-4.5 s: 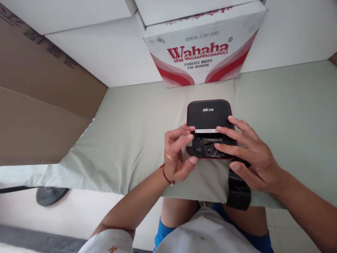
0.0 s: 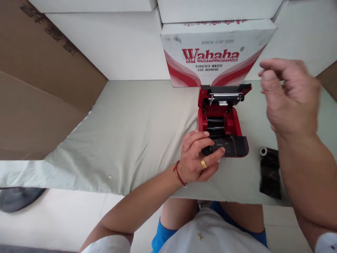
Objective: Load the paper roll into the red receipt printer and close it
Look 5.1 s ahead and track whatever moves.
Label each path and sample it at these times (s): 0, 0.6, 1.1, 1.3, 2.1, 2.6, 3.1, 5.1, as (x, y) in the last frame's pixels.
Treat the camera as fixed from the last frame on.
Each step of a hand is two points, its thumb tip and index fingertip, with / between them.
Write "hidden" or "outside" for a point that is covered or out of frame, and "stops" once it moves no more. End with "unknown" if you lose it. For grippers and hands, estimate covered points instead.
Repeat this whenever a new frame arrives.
black paper roll with white core: (215, 125) (215, 125) (215, 125) (215, 125) (215, 125) (215, 125) (215, 126) (247, 164)
left hand: (215, 159)/(227, 154) (216, 158)/(226, 153) (198, 143)/(203, 120) (203, 141)/(204, 123) (203, 141)/(194, 107) (204, 142)/(191, 106) (199, 124)/(195, 114) (203, 124)/(200, 117)
right hand: (262, 72)/(256, 66) (247, 139)/(233, 128) (245, 138)/(232, 130) (246, 139)/(231, 131) (243, 161)/(232, 155) (239, 159)/(230, 157) (224, 121)/(217, 120) unknown

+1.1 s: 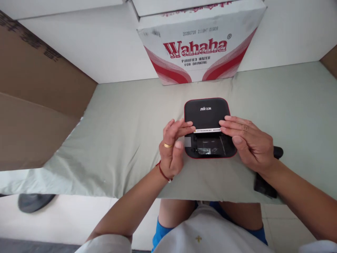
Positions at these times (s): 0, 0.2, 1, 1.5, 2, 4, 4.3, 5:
black paper roll with white core: (273, 156) (273, 156) (273, 156) (273, 156) (273, 156) hidden hidden (209, 123)
black paper roll with white core: (205, 126) (205, 126) (205, 126) (205, 126) (206, 125) (237, 165) stops
left hand: (182, 146)/(185, 122) (188, 143)/(187, 125) (190, 142)/(181, 106) (192, 143)/(178, 106) (186, 124)/(184, 113) (190, 125)/(188, 116) (183, 131)/(181, 119) (205, 163)/(213, 155)
right hand: (233, 138)/(218, 130) (233, 138)/(217, 131) (230, 162)/(217, 157) (226, 160)/(216, 159) (214, 119)/(208, 119) unknown

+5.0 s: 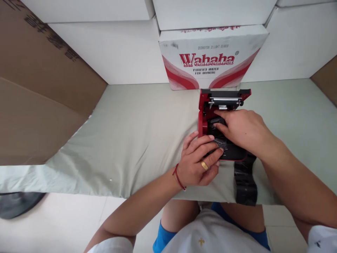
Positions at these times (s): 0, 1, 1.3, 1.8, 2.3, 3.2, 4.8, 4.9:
red and black receipt printer: (221, 126) (221, 126) (221, 126) (221, 126) (220, 129) (218, 133) (219, 126) (219, 126)
left hand: (216, 161)/(224, 153) (218, 162)/(226, 154) (218, 163)/(226, 155) (219, 165)/(229, 155) (228, 169)/(239, 163) (221, 163)/(234, 161) (197, 127)/(196, 109) (199, 126)/(198, 111)
right hand: (218, 122)/(215, 115) (221, 122)/(216, 126) (226, 120)/(223, 123) (221, 121)/(219, 122) (247, 98)/(232, 91) (241, 138)/(227, 137) (222, 127)/(220, 136) (221, 126)/(219, 131)

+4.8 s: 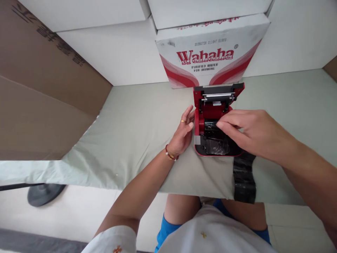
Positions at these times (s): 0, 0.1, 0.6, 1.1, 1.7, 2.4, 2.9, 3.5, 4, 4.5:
black paper roll with white core: (213, 128) (212, 128) (214, 123) (284, 145) (275, 144) stops
black paper roll with white core: (244, 161) (244, 161) (244, 161) (244, 161) (244, 161) (244, 161) (235, 147) (224, 128) (214, 122) (209, 126)
left hand: (193, 124)/(194, 107) (196, 124)/(196, 109) (198, 124)/(198, 112) (197, 124)/(197, 113) (197, 124)/(196, 113) (196, 124)/(196, 113) (197, 124)/(196, 113) (197, 124)/(196, 113) (197, 124)/(197, 114) (212, 157)/(215, 145)
right hand: (218, 124)/(217, 133) (219, 123)/(217, 128) (216, 126)/(215, 121) (276, 147)/(276, 141) (245, 151)/(235, 144) (253, 153)/(243, 142) unknown

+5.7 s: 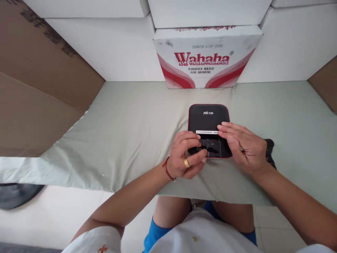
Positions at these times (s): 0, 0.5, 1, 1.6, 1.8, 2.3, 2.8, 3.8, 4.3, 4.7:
black paper roll with white core: (269, 148) (269, 148) (269, 148) (269, 148) (269, 148) (269, 148) (269, 148) (241, 132) (210, 120) (207, 127)
black paper roll with white core: hidden hidden hidden (207, 124) (206, 124) (210, 122) (247, 153) (231, 168) stops
left hand: (202, 158)/(209, 155) (183, 137)/(186, 116) (192, 140)/(181, 106) (191, 125)/(191, 114) (191, 126)/(191, 115) (192, 126)/(191, 114) (192, 126)/(191, 115) (191, 126)/(191, 116) (204, 162)/(212, 149) (206, 161)/(219, 157)
right hand: (229, 136)/(215, 133) (228, 142)/(216, 133) (227, 161)/(214, 152) (220, 123)/(217, 124) (218, 122)/(214, 125) (213, 124)/(211, 120) (249, 157)/(244, 148) (244, 139)/(238, 128) (211, 119)/(206, 112) (219, 110)/(216, 113)

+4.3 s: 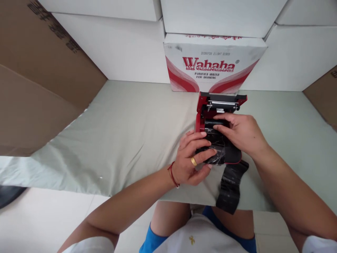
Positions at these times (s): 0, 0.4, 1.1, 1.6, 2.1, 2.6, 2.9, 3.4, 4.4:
red and black receipt printer: (218, 130) (218, 130) (217, 135) (217, 135) (220, 135) (217, 138) (218, 138) (216, 134) (217, 131)
black paper roll with white core: (215, 125) (213, 132) stops
left hand: (210, 167)/(219, 154) (212, 166)/(226, 162) (208, 164)/(220, 160) (206, 162)/(218, 159) (188, 147)/(192, 121) (198, 144)/(202, 129) (200, 147)/(192, 119) (199, 142)/(189, 108) (199, 131)/(197, 117)
right hand: (215, 124)/(211, 117) (227, 116)/(223, 119) (245, 139)/(228, 138) (238, 142)/(228, 139) (243, 163)/(239, 133) (233, 159)/(225, 138) (232, 167)/(221, 156) (226, 167)/(218, 160) (223, 130)/(218, 130)

